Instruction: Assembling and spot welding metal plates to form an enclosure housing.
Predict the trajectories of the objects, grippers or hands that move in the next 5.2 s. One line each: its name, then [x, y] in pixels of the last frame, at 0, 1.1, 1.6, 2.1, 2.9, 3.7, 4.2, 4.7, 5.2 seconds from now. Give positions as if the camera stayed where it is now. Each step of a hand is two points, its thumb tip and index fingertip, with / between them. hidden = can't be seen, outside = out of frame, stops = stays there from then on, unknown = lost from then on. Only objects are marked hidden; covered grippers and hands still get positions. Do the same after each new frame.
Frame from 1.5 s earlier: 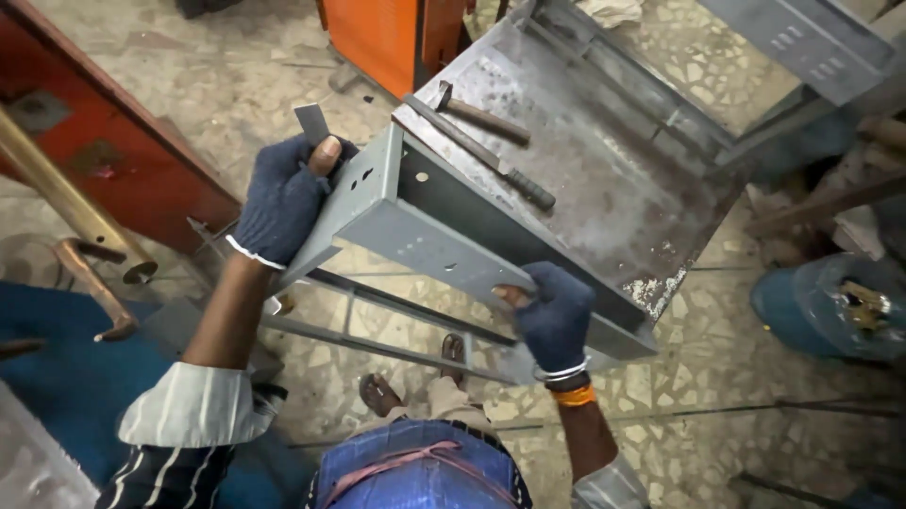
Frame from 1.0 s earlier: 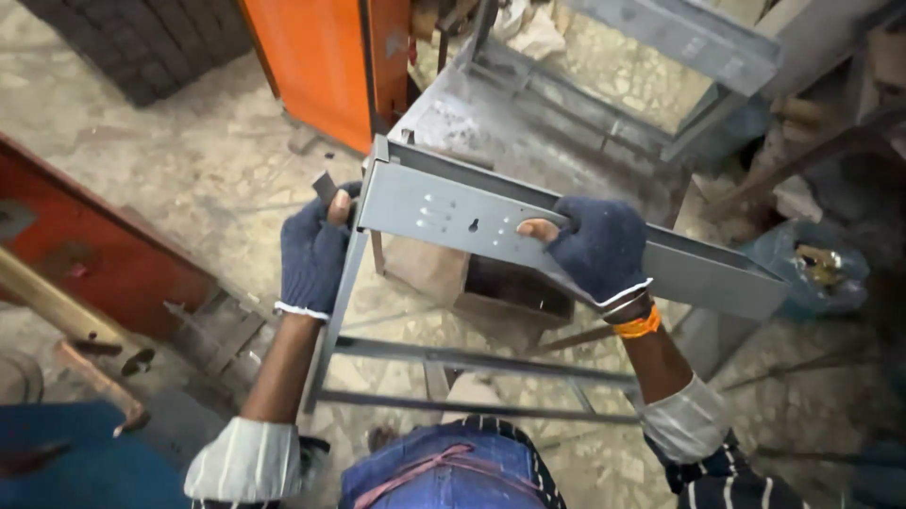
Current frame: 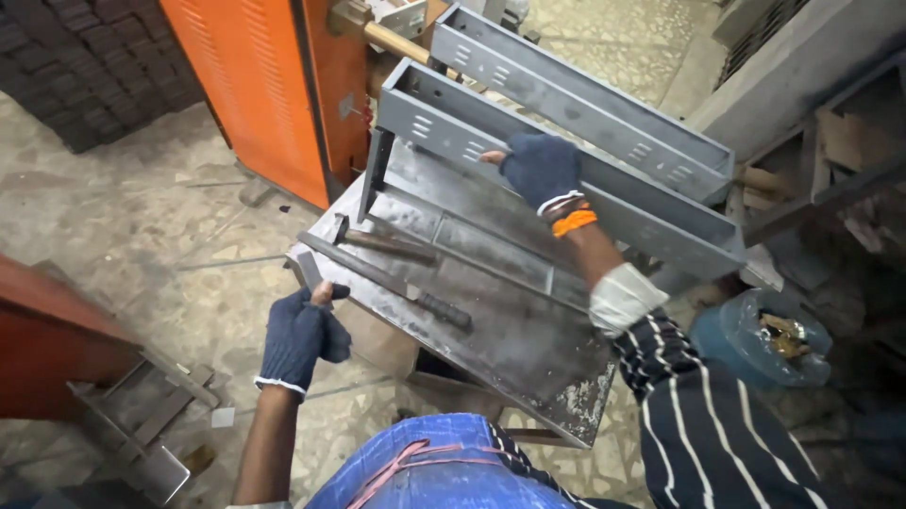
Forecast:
grey metal enclosure frame: [545, 205] [549, 166] [535, 174] stops
small metal plate: [309, 270] [370, 283] [371, 281] [277, 344] outside outside [170, 501] outside outside
long flat hand file: [385, 280] [385, 280] [385, 280] [385, 280] [385, 280] [397, 274] [373, 283] outside outside
left hand: [324, 283]/[346, 300] [385, 297]/[395, 288] [385, 290]/[395, 291] [278, 348]/[309, 353] outside outside/[159, 498] [196, 491]/[198, 476] outside outside
right hand: [478, 158]/[515, 161] [506, 132]/[506, 110] [488, 157]/[496, 111] [361, 351]/[339, 324] outside [395, 303]/[414, 265] [395, 317]/[394, 302] outside outside

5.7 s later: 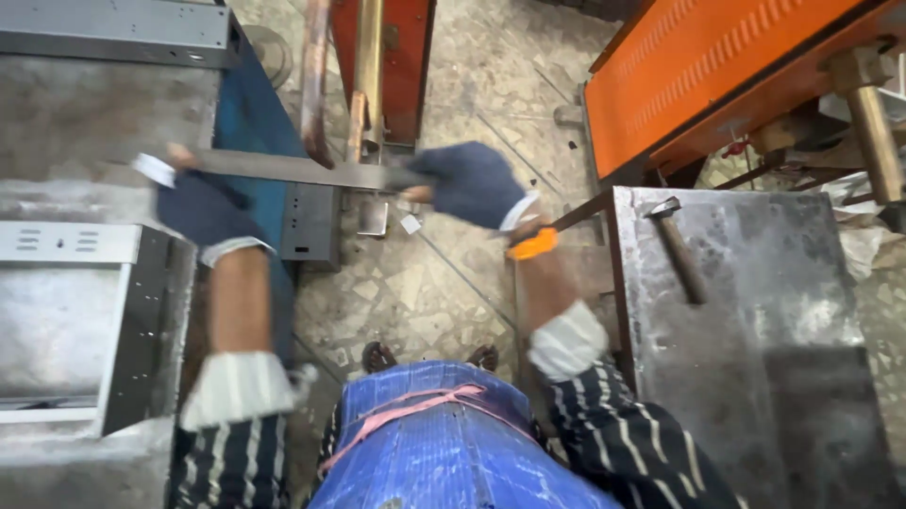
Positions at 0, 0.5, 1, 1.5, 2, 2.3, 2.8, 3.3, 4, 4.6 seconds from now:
small metal plate: [154, 170] [138, 198] [194, 178] [212, 196] [247, 193] [175, 184] [148, 161] [112, 132] [213, 179] [483, 236]
long flat hand file: [290, 168] [266, 195] [316, 186] [332, 198] [364, 195] [305, 194] [273, 168] [248, 138] [336, 181] [535, 242]
left hand: [175, 150]/[191, 165] [152, 176]/[175, 199] [215, 162]/[225, 183] [230, 177]/[235, 197] [260, 177]/[265, 197] [190, 163]/[200, 185] [170, 147]/[184, 164] [141, 115]/[163, 138] [220, 158]/[246, 177] [495, 237]/[503, 244]
right hand: [403, 199]/[411, 170] [387, 229]/[392, 194] [438, 222]/[444, 188] [447, 230]/[453, 194] [474, 228]/[475, 197] [419, 236]/[415, 204] [401, 208]/[411, 178] [397, 179]/[409, 141] [453, 216]/[460, 182] [554, 303]/[561, 281]

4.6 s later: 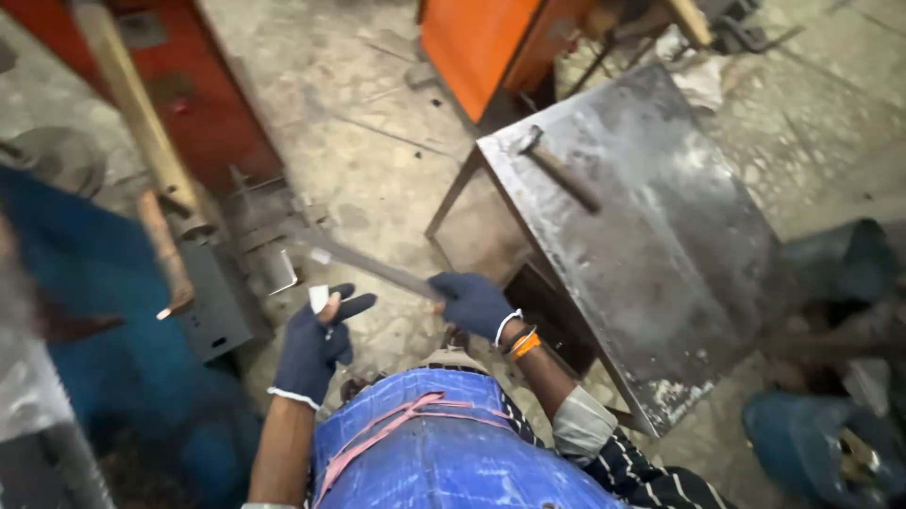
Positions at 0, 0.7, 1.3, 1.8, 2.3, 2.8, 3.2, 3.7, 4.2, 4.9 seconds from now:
grey metal enclosure frame: [40, 474] [40, 474] [40, 474] [40, 474] outside outside [192, 426] [384, 320] [418, 318] [284, 396]
small metal plate: [319, 298] [395, 258] [347, 295] hidden hidden hidden hidden [339, 264] [381, 307] [278, 427]
long flat hand file: [382, 269] [539, 202] [553, 206] [537, 218] stops
left hand: [328, 295]/[347, 292] [408, 256]/[418, 273] [357, 291]/[373, 299] [102, 415]/[100, 418] [66, 476]/[53, 502] [241, 362]/[222, 373] [363, 260]/[355, 273] [356, 257]/[371, 287] [382, 290]/[403, 317] [264, 409]/[302, 411]
right hand: [430, 316]/[431, 288] [553, 239]/[562, 231] [548, 221]/[553, 216] [299, 313]/[279, 294] [255, 385]/[237, 369] [295, 334]/[294, 317] [364, 294]/[357, 299] [385, 263]/[365, 252] [393, 280]/[387, 265] [242, 324]/[243, 326]

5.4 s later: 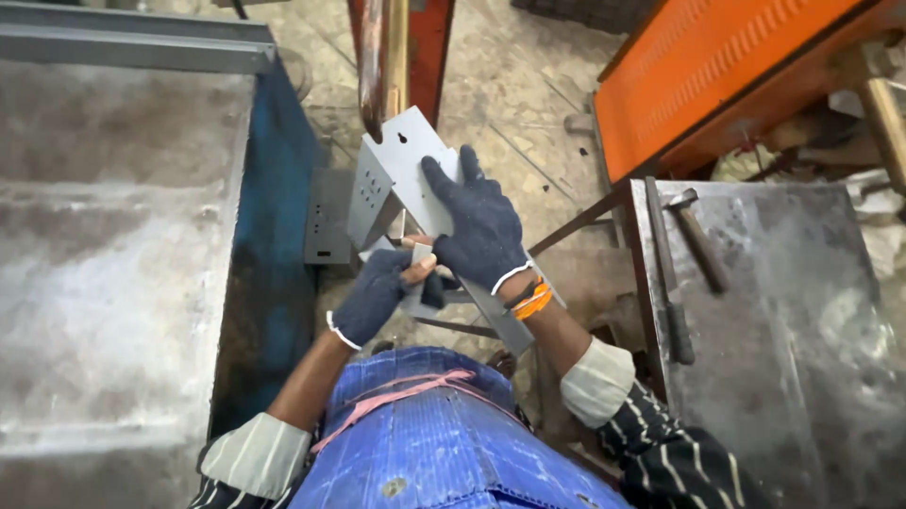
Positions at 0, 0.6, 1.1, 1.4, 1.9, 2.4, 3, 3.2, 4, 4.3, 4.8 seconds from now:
grey metal enclosure frame: [432, 226] [420, 214] [414, 203] [417, 214] [417, 221] [423, 227] [424, 228] [434, 229] [455, 232] [453, 228] [452, 224]
small metal plate: [418, 271] [354, 144] [375, 165] [387, 172] [385, 177] [384, 183] [383, 186] [384, 189] [390, 187] [391, 186] [396, 194]
left hand: [431, 259]/[442, 284] [357, 149]/[356, 138] [392, 157]/[381, 122] [402, 156]/[386, 126] [403, 163]/[372, 115] [398, 168]/[373, 114] [379, 159]/[383, 143] [378, 159]/[380, 144] [381, 156]/[381, 144] [380, 158]/[382, 144] [386, 163]/[394, 146]
right hand: [414, 239]/[429, 160] [425, 241]/[434, 155] [424, 236]/[431, 156] [422, 237]/[433, 157] [423, 249]/[434, 166] [423, 255]/[431, 173] [420, 246]/[437, 163] [424, 247]/[439, 162] [434, 245]/[446, 166] [437, 248]/[446, 167] [439, 252]/[446, 169]

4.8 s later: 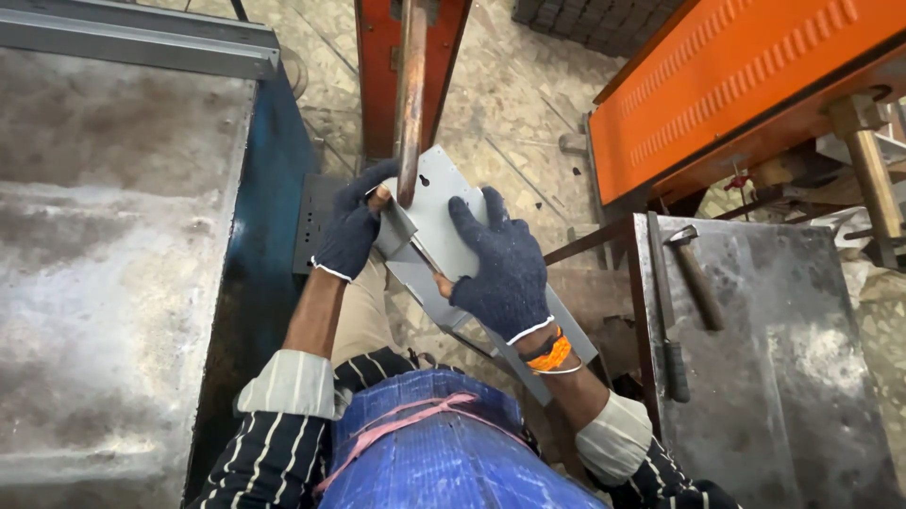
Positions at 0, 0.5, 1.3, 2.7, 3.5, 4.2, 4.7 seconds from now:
grey metal enclosure frame: [460, 262] [454, 260] [456, 268] [462, 263] [461, 253] [488, 245] [494, 243]
small metal plate: [398, 218] [395, 211] [393, 223] [398, 215] [390, 206] [413, 226] [419, 230]
left hand: [391, 188]/[398, 169] [388, 179]/[393, 167] [389, 212]/[382, 172] [427, 216]/[392, 177] [429, 204]/[381, 165] [434, 238]/[388, 194] [439, 238]/[394, 196]
right hand: [441, 282]/[453, 200] [437, 274]/[448, 198] [441, 288]/[450, 212] [437, 282]/[448, 209] [434, 267]/[441, 193] [473, 268]/[460, 200] [476, 268]/[463, 201]

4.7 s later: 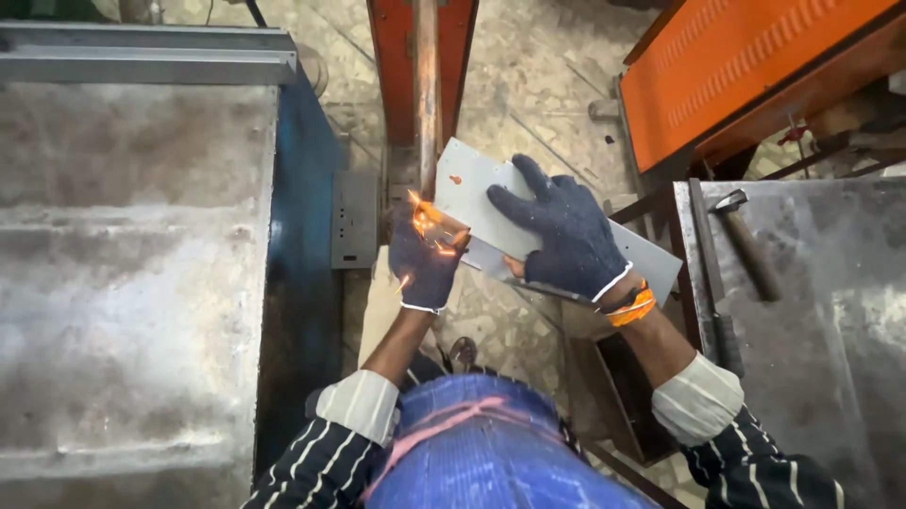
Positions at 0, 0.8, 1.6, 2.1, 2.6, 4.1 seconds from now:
grey metal enclosure frame: [527, 233] [504, 256] [518, 242] [521, 230] [529, 222] [495, 260]
small metal plate: [447, 223] [446, 210] [445, 210] [446, 205] [445, 204] [459, 206]
left hand: [469, 230]/[420, 190] [473, 225]/[431, 170] [473, 222]/[430, 170] [468, 215]/[422, 165] [467, 216]/[417, 172] [475, 227]/[450, 166]
right hand: [509, 261]/[491, 193] [493, 275]/[498, 199] [505, 264]/[494, 190] [510, 250]/[491, 179] [513, 253]/[490, 179] [482, 258]/[544, 170]

